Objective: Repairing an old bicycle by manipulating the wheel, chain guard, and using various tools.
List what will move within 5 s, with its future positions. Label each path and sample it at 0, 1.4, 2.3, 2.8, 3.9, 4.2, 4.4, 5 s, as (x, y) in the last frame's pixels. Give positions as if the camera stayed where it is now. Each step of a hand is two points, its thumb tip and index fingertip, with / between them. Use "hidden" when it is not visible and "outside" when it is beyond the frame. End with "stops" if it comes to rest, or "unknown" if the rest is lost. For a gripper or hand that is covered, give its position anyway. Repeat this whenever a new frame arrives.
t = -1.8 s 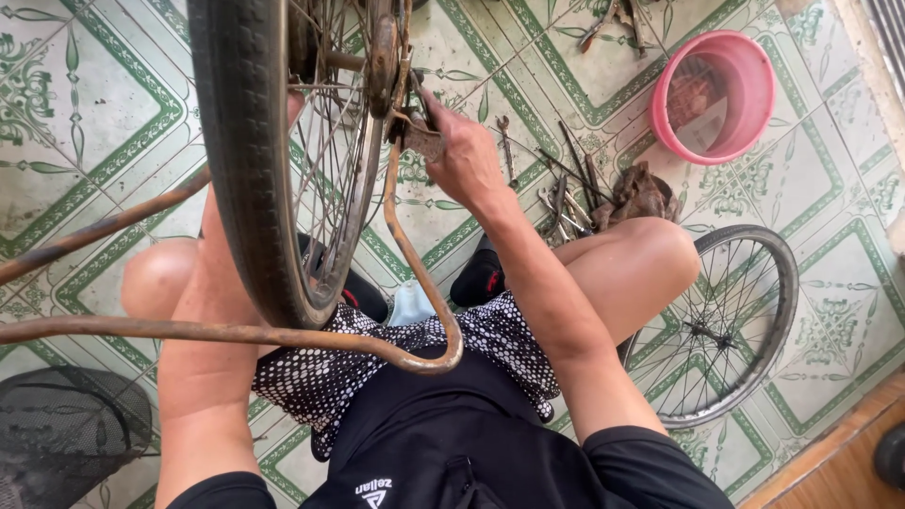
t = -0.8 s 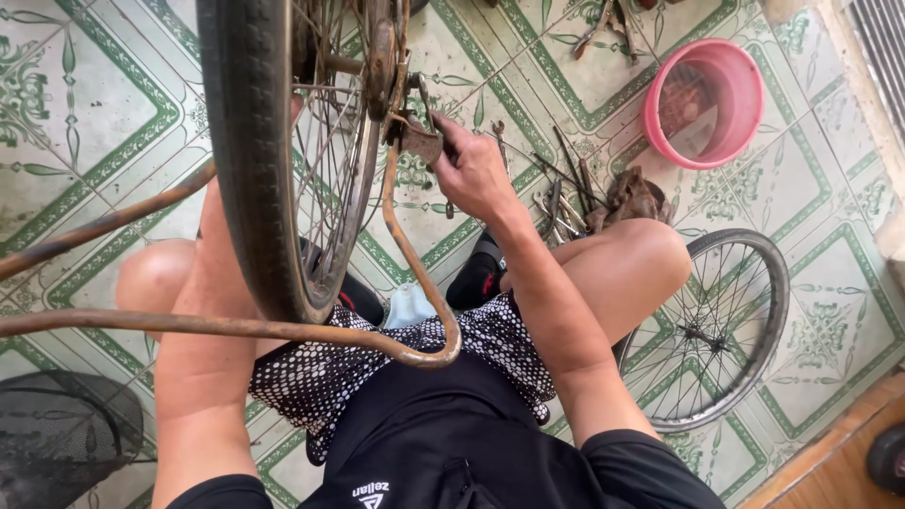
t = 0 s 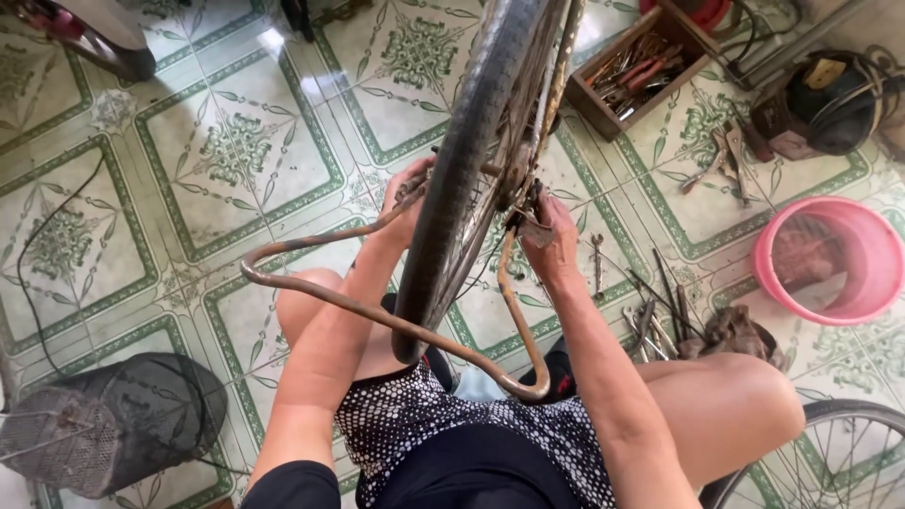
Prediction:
slim metal wrench: (539, 212) (529, 216) (536, 219) (532, 226) (535, 232) (535, 232) (534, 230) (530, 224)
left hand: (443, 172)/(447, 159) (376, 201)/(379, 209) (424, 153)/(425, 166) (417, 157)/(423, 164) (430, 180)/(419, 157) (429, 181)/(420, 155) (431, 184)/(423, 162) (435, 181)/(428, 158)
right hand: (520, 211)/(531, 187) (519, 217)/(527, 193) (529, 228)/(532, 211) (522, 224)/(523, 209) (530, 224)/(532, 206) (527, 223)/(528, 210) (522, 226)/(528, 211) (514, 219)/(517, 204)

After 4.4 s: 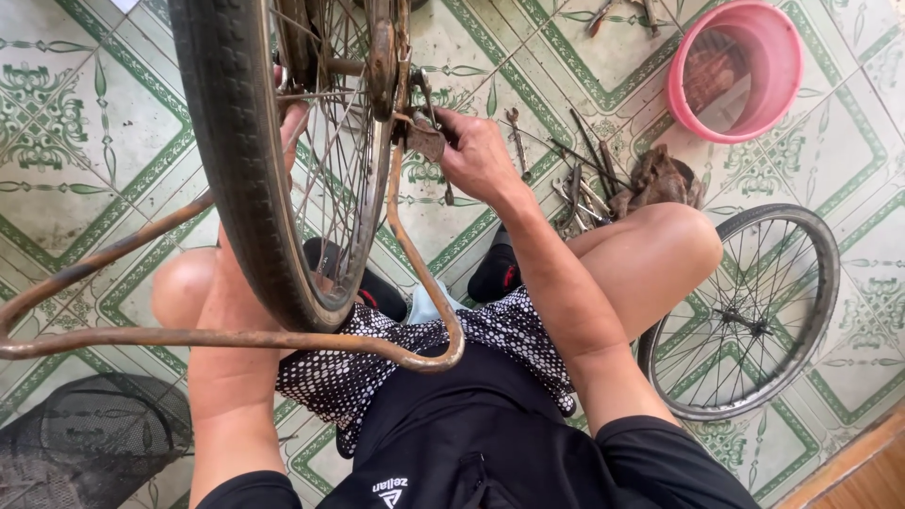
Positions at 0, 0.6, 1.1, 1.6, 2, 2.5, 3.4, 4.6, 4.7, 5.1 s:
slim metal wrench: (437, 134) (433, 129) (455, 124) (438, 114) (439, 109) (434, 84) (434, 115) (441, 110) stops
left hand: (301, 109)/(277, 82) (303, 104)/(281, 76) (311, 93)/(317, 90) (329, 97)/(337, 100) (336, 98)/(339, 88) (313, 102)/(306, 77) (293, 98)/(285, 73) (281, 57)/(287, 55) (283, 53)/(290, 54) (280, 59)/(290, 66)
right hand: (419, 134)/(426, 113) (411, 127)/(413, 108) (436, 131)/(439, 108) (439, 117)/(429, 91) (419, 107)/(426, 86) (432, 83)/(425, 49) (408, 108)/(414, 100) (424, 106)/(421, 96) (425, 107)/(423, 100) (417, 103)/(420, 103)

